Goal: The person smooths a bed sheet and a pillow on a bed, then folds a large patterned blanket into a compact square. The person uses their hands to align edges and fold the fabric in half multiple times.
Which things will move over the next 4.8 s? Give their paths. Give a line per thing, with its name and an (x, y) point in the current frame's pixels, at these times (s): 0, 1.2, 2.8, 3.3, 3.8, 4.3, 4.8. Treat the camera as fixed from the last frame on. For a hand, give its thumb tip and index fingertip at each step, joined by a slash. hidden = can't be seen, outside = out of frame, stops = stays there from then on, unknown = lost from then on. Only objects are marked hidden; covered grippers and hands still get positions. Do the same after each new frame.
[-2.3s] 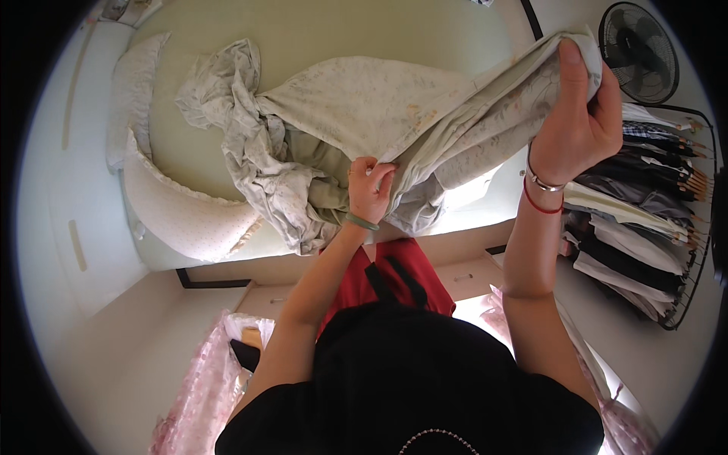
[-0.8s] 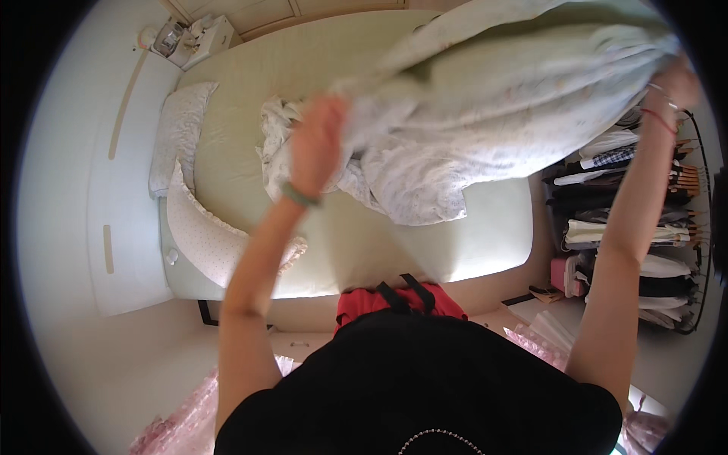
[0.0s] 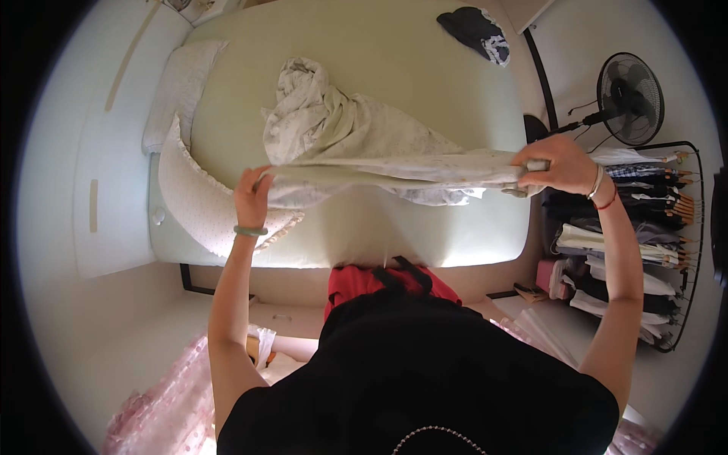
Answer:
floral and pale green duvet cover: (375, 148) (390, 135) (417, 167) (411, 72) (405, 143) stops
left hand: (274, 179)/(273, 171) (413, 168)/(418, 156) (379, 150)/(390, 146) outside (382, 171)/(381, 160) (413, 186)/(421, 178) (402, 197)/(415, 189)
right hand: (527, 183)/(520, 163) (507, 210)/(498, 185) (505, 255)/(490, 232) unknown

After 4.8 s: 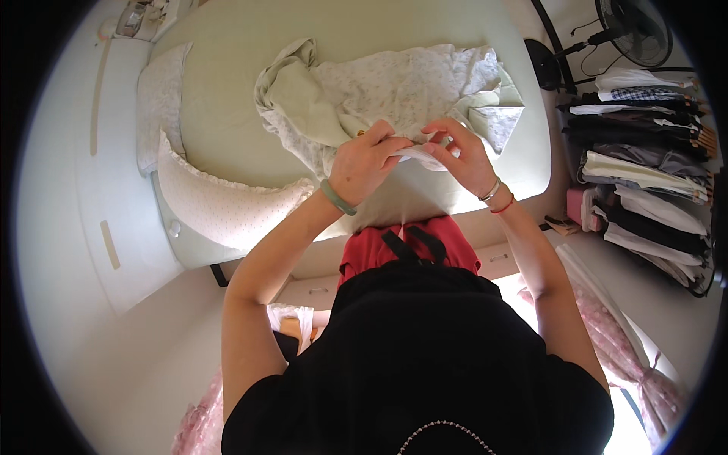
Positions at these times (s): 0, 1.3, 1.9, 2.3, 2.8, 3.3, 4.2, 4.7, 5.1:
floral and pale green duvet cover: (381, 97) (375, 95) (374, 117) (375, 116) (384, 111) (364, 133) (397, 122) (387, 136) (402, 130)
left hand: (396, 156)/(408, 145) (392, 155)/(402, 146) (356, 219)/(350, 206) (249, 151)/(248, 135) (219, 102)/(219, 96) (212, 123)/(213, 113) (387, 165)/(404, 155) (346, 207)/(369, 202) (397, 173)/(410, 172)
right hand: (424, 153)/(425, 133) (417, 159)/(413, 135) (463, 178)/(464, 178) (456, 187)/(460, 175) (524, 185)/(513, 163) (482, 200)/(464, 183) (458, 230)/(448, 219) (456, 227)/(447, 222) (457, 238)/(455, 235)

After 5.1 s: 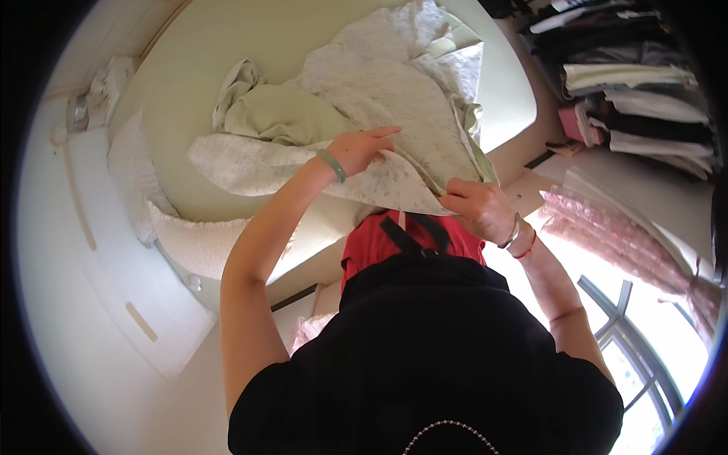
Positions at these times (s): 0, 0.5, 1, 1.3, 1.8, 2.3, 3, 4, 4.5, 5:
floral and pale green duvet cover: (358, 114) (374, 118) (352, 129) (344, 132) (325, 131) (345, 104) (434, 156) (303, 126) (335, 102) (328, 107)
left hand: (373, 157)/(386, 152) (363, 168)/(372, 164) (348, 209)/(357, 200) (355, 218)/(351, 204) (340, 203)/(334, 182) (377, 171)/(364, 161) (566, 341)/(571, 319) (305, 149)/(300, 136) (324, 126)/(313, 126) (348, 122)/(342, 116)
right hand: (454, 205)/(451, 204) (465, 213)/(453, 204) (446, 196)/(443, 184) (440, 194)/(438, 178) (412, 173)/(416, 160) (396, 156)/(399, 137) (512, 115)/(519, 100) (356, 136)/(356, 110) (389, 65)/(401, 48) (372, 139)/(377, 83)

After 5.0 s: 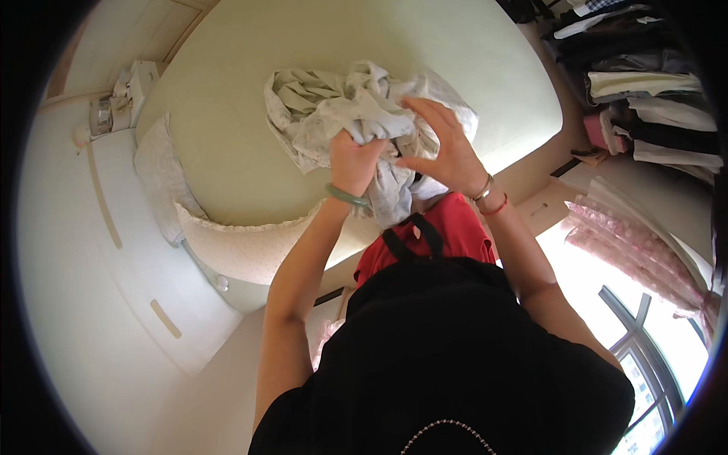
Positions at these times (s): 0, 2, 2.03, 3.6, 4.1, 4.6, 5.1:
floral and pale green duvet cover: (364, 119) (367, 102) (369, 102) (264, 38) (278, 53) outside (346, 116)
left hand: (384, 136)/(378, 129) (352, 165)/(347, 159) (351, 165)/(345, 159) (51, 190)/(63, 165) unknown
right hand: (406, 153)/(412, 98) (410, 96)/(419, 95) (407, 98)/(415, 99) unknown

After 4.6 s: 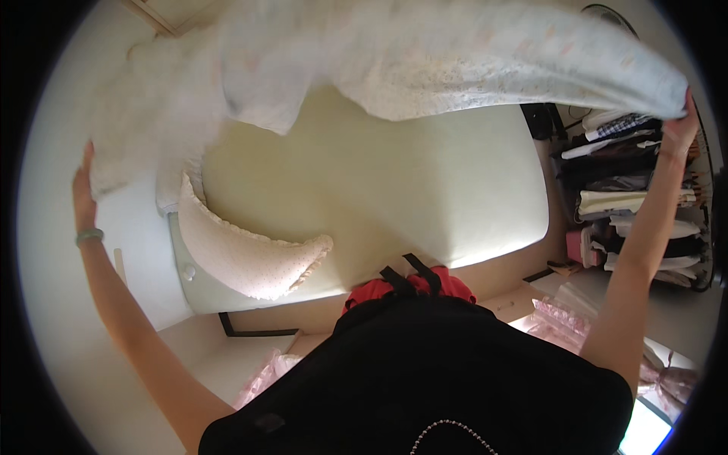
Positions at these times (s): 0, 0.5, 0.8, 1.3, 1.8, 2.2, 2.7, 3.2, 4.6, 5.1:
floral and pale green duvet cover: (375, 57) (378, 170) (390, 160) (388, 181) (387, 172) (386, 165) (375, 165) (386, 157) (400, 155) (399, 160)
left hand: (85, 166)/(87, 144) (225, 196)/(214, 199) (374, 177)/(362, 155) (390, 246)/(387, 236) (422, 186)/(422, 191) (418, 179)/(421, 161) (405, 179)/(408, 158) (380, 184)/(386, 177) (418, 148)/(426, 140) (408, 153)/(422, 132)

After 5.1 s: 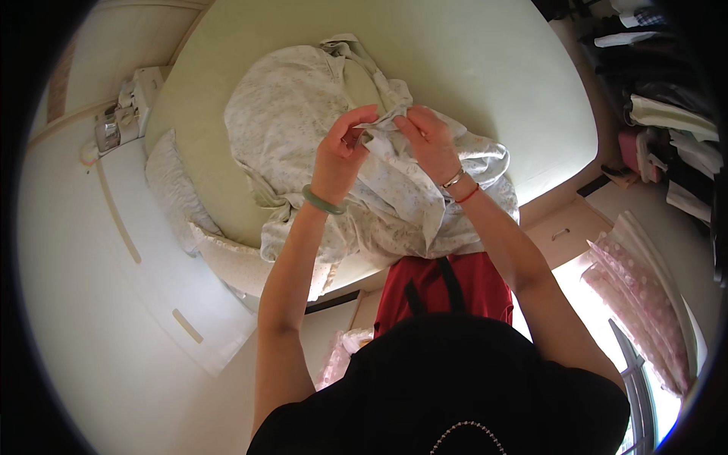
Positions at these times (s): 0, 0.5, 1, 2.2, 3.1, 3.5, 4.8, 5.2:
floral and pale green duvet cover: (358, 165) (367, 186) (379, 213) (339, 192) (298, 229) (261, 345) (115, 401) (164, 189)
left hand: (367, 150)/(374, 111) (371, 156)/(385, 113) (390, 147)/(381, 124) (89, 138)/(93, 121) unknown
right hand: (398, 124)/(403, 131) (388, 153)/(395, 145) (428, 158)/(429, 151) (406, 208)/(417, 177) (405, 173)/(410, 162) (198, 267)/(136, 279) unknown

